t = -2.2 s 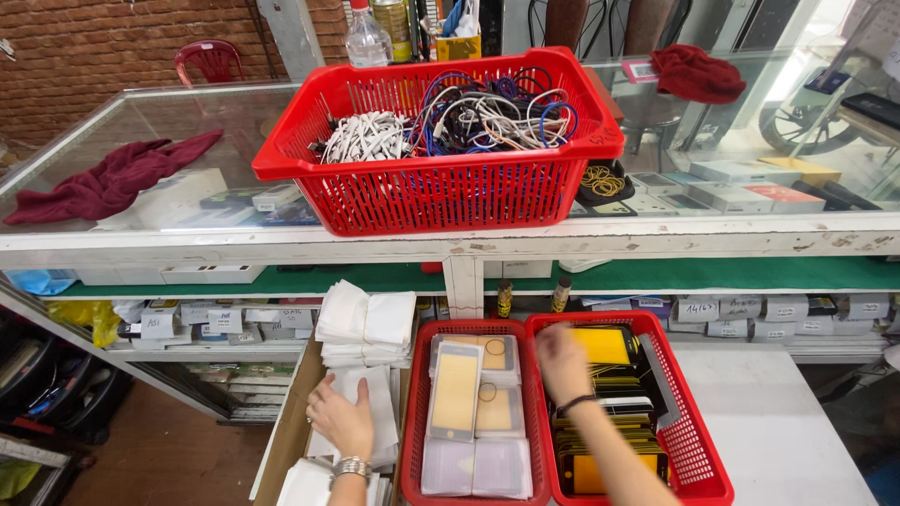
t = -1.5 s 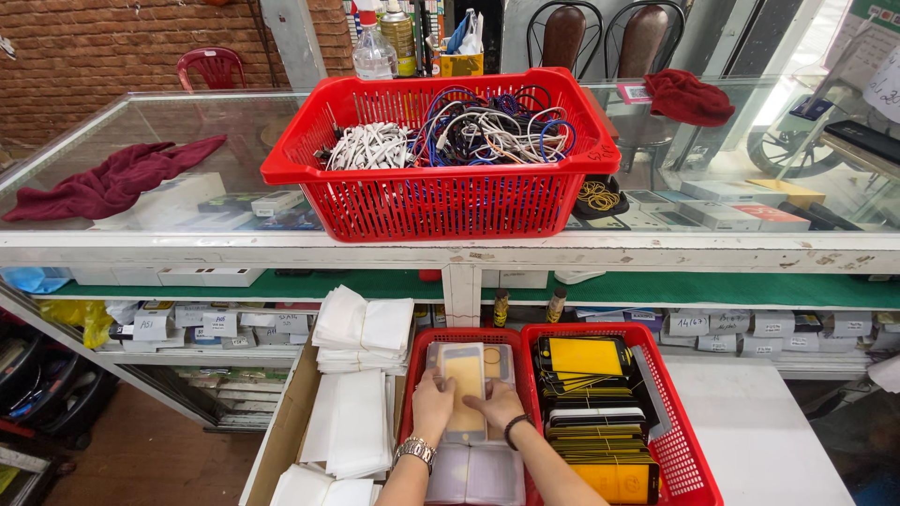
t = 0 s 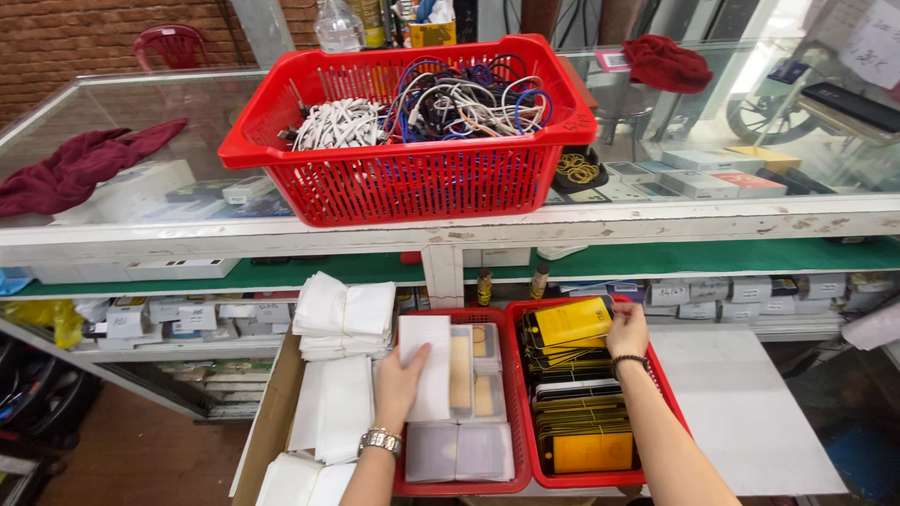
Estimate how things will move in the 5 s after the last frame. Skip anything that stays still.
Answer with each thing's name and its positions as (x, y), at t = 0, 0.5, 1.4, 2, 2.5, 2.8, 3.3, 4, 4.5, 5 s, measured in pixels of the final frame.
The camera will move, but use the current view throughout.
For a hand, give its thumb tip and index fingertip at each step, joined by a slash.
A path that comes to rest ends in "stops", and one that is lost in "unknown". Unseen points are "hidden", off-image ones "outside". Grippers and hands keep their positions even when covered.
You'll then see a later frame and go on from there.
stack of yellow and black screen protectors: (565, 335) (565, 335) (565, 335) (565, 335) (571, 334) (570, 331) (564, 324) (461, 352) (444, 379) (440, 360)
white paper sleeve: (425, 367) (341, 404) (343, 407) (343, 407) hidden hidden hidden hidden hidden hidden
white paper sleeve: (460, 371) (460, 371) (470, 376) (455, 384) (341, 407) stops
yellow and black screen protector: (460, 371) (460, 371) (470, 376) (570, 323) (573, 331) (570, 328) (559, 325) hidden hidden hidden
left hand: (426, 349)/(418, 347) (355, 372)/(316, 366) (485, 358)/(485, 361) (458, 364)/(458, 364) (342, 382)/(305, 375) (395, 361)/(368, 351) (522, 362)/(519, 351) (445, 370)/(442, 345) (481, 381)/(425, 357) (448, 332)/(426, 343)
right hand: (616, 304)/(617, 300) (492, 348)/(495, 347) (499, 341)/(499, 336) (607, 309)/(616, 309) (605, 337)/(605, 343) (597, 334)/(593, 342) (568, 317)/(573, 319) (472, 354)/(474, 332) (446, 397)/(451, 367) (455, 396)/(476, 342)

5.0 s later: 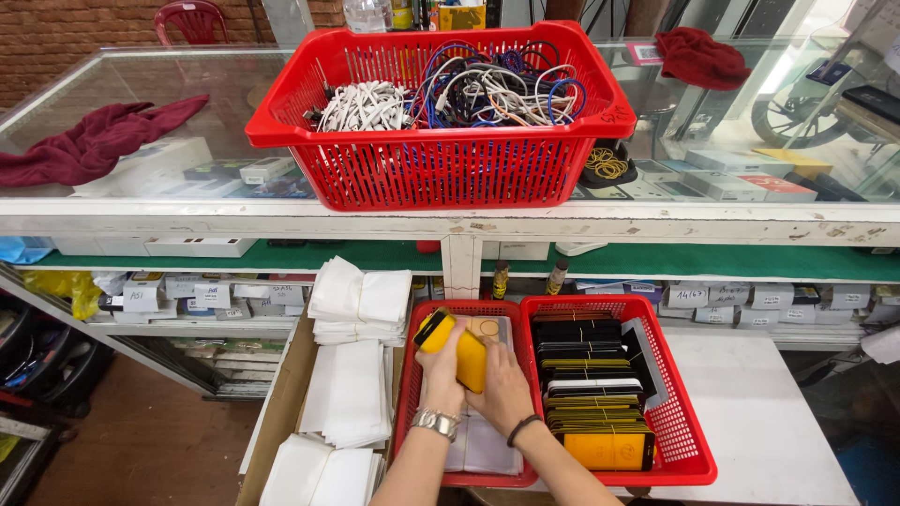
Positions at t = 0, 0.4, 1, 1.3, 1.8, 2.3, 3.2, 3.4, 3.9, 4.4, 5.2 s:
stack of yellow and black screen protectors: (454, 351) (460, 356) (478, 364) (478, 362) (476, 361) (477, 361) (476, 367) (477, 366) (476, 366) (488, 364) (460, 376)
left hand: (459, 324)/(436, 333) (458, 349)/(473, 342) (468, 360)/(466, 345) (461, 356)/(463, 344) (450, 349)/(459, 346) (454, 350)/(458, 341) (446, 343)/(459, 345) (458, 347)/(461, 342) (453, 344)/(460, 344) (442, 339)/(456, 334) (468, 381)/(440, 341)
right hand: (464, 388)/(487, 335) (469, 364)/(503, 328) (497, 349)/(494, 339) (512, 343)/(513, 336) (510, 353)/(507, 344) (512, 352)/(504, 345) (508, 360)/(497, 354) (509, 360)/(498, 354) (507, 358)/(495, 350) (516, 358)/(502, 350) (454, 388)/(473, 357)

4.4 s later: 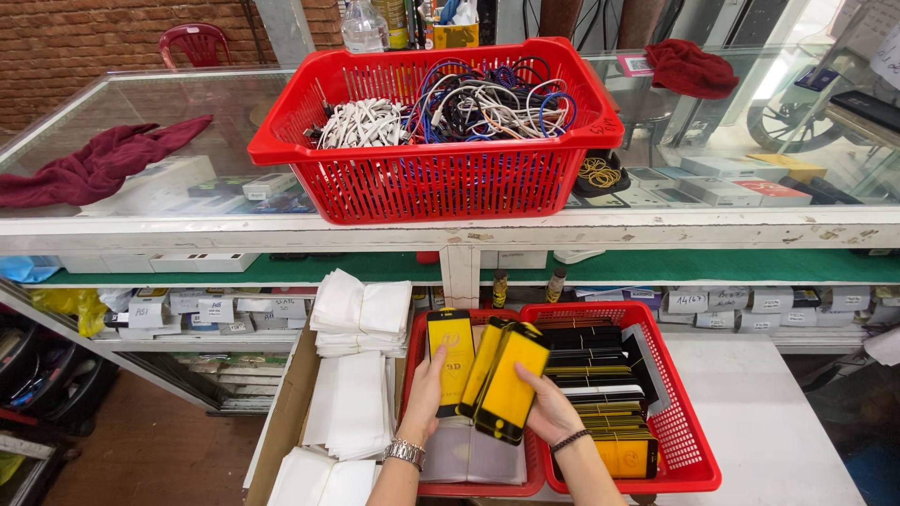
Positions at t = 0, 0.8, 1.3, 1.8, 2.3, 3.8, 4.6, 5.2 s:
stack of yellow and black screen protectors: (489, 372) (462, 386) (459, 375) (436, 378) (441, 341) (452, 379) (462, 383) (578, 340)
left hand: (444, 349)/(458, 344) (470, 390)/(442, 351) (491, 375)/(444, 350) (431, 350)/(420, 364) (449, 332)/(455, 321) (443, 375)/(481, 373) (473, 384)/(488, 388) (453, 356)/(458, 356)
right hand: (518, 367)/(504, 358) (456, 398)/(475, 367) (478, 379)/(463, 365) (465, 399)/(461, 346) (451, 364)/(453, 334) (494, 352)/(488, 347) (512, 358)/(497, 364) (601, 341)/(605, 340)

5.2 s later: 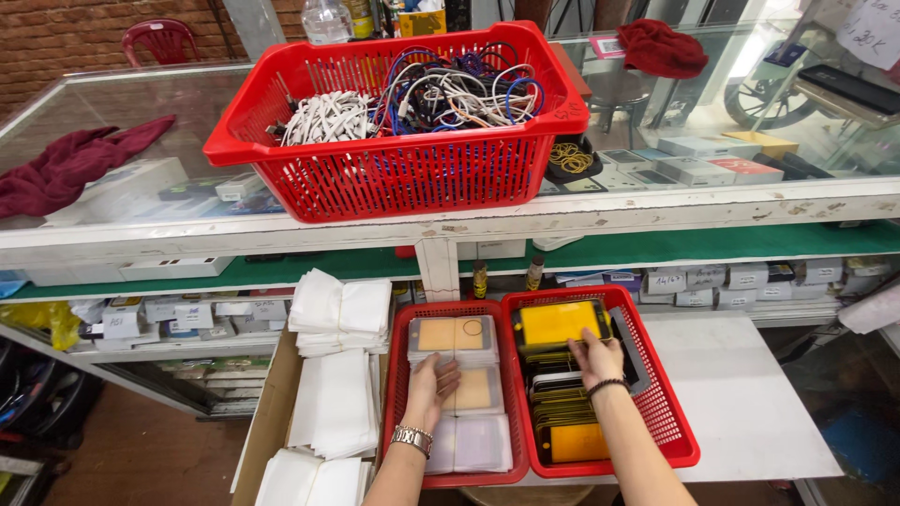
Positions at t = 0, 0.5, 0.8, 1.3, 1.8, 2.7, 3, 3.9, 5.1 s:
bundle of sleeved screen protectors: (451, 335) (448, 334) (440, 333) (447, 330) (432, 347) (439, 401) (441, 412) (451, 368) (453, 367)
white paper sleeve: hidden hidden hidden hidden hidden hidden hidden (475, 351) (460, 371)
yellow and black screen protector: hidden hidden hidden hidden hidden hidden hidden (474, 352) (567, 362)
left hand: (439, 348)/(445, 348) (431, 340)/(438, 350) (429, 333)/(444, 342) (442, 319)/(447, 332) (414, 349)/(418, 340) (435, 389)/(459, 390) (443, 423)/(461, 412) (447, 347)/(410, 335) (459, 342)/(463, 345)
right hand: (585, 324)/(588, 323) (525, 317)/(520, 305) (478, 335)/(476, 328) (478, 328)/(482, 326) (466, 338)/(471, 326) (446, 390)/(452, 386) (478, 304)/(478, 309) (478, 340)/(480, 334) (600, 347)/(631, 330)

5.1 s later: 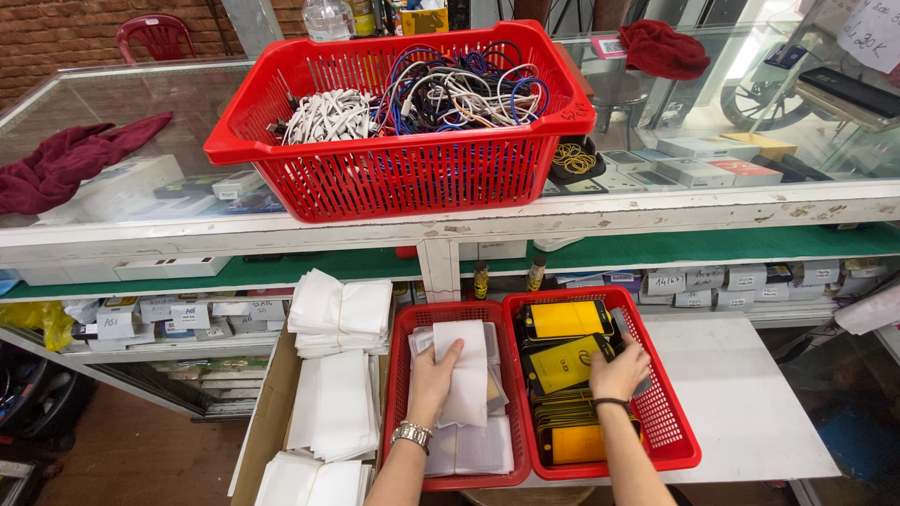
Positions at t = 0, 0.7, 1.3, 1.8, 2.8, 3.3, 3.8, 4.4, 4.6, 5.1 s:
stack of yellow and black screen protectors: (567, 319) (567, 319) (567, 319) (567, 319) (567, 319) (567, 319) (562, 316) (567, 303) (563, 297) (553, 297)
white paper sleeve: (461, 372) (341, 406) stops
white paper sleeve: hidden (459, 374) (456, 356) (462, 360) (483, 422) (504, 390) (543, 369) (529, 362) (524, 350) (476, 356)
yellow and black screen protector: hidden (458, 374) (456, 356) (462, 360) (551, 333) (566, 367) (576, 380) stops
left hand: (459, 343)/(463, 346) (340, 378)/(301, 371) (449, 341)/(425, 327) (444, 331)/(410, 322) (507, 392)/(511, 381) (516, 368)/(517, 367) (541, 336)/(536, 334) (522, 331)/(523, 334) (512, 319)/(512, 321) (458, 334)/(459, 329)
right hand: (600, 348)/(631, 331) (465, 374)/(488, 352) (451, 374)/(484, 341) (474, 345)/(483, 337) (582, 317)/(585, 312) (589, 370)/(604, 341) (566, 318)/(594, 297) (589, 295)/(586, 281) (575, 299)/(584, 273) (558, 288)/(575, 269)

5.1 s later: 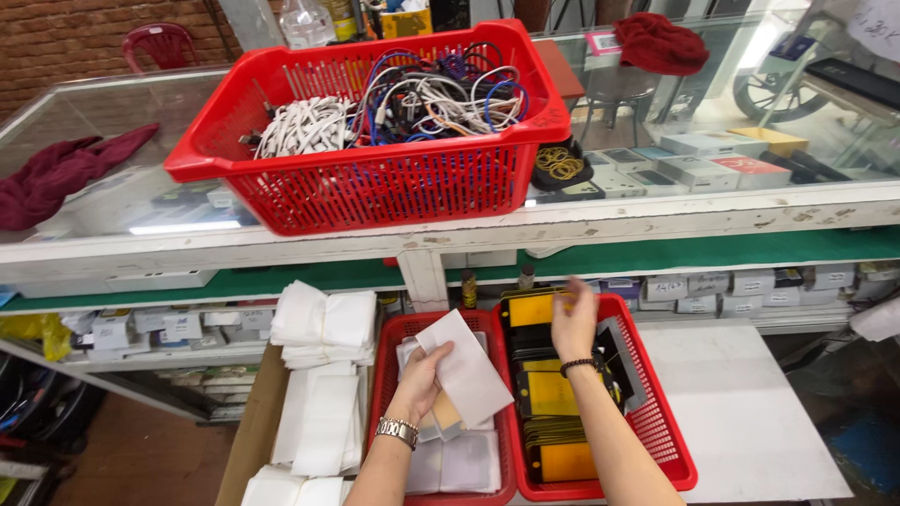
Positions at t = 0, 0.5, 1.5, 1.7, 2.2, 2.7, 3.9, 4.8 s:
white paper sleeve: (464, 368) (333, 425) (316, 426) (316, 426) hidden hidden hidden hidden
white paper sleeve: hidden (450, 386) (467, 412) (381, 399) (331, 418) (331, 418) hidden hidden
yellow and black screen protector: hidden (451, 386) (511, 348) (580, 359) (571, 383) (571, 383) hidden hidden
white paper sleeve: hidden hidden (431, 379) (431, 379) (434, 387) (436, 364) (335, 419) (328, 418)
yellow and black screen protector: hidden hidden (431, 379) (431, 379) (435, 387) (438, 363) (578, 379) (578, 379)
screen protector in white sleeve: hidden hidden hidden hidden hidden hidden (446, 382) (471, 376)
left hand: (451, 343)/(454, 336) (341, 407)/(298, 388) (486, 395)/(488, 392) (394, 375)/(387, 374) (403, 362)/(376, 341) (434, 335)/(441, 331) (326, 404)/(298, 407) (476, 364)/(479, 366)
right hand: (555, 294)/(573, 274) (450, 397)/(476, 365) (548, 311)/(546, 305) (622, 340)/(626, 328) (444, 391)/(471, 360) (460, 379)/(459, 369) (522, 345)/(523, 336) (480, 337)/(482, 327)

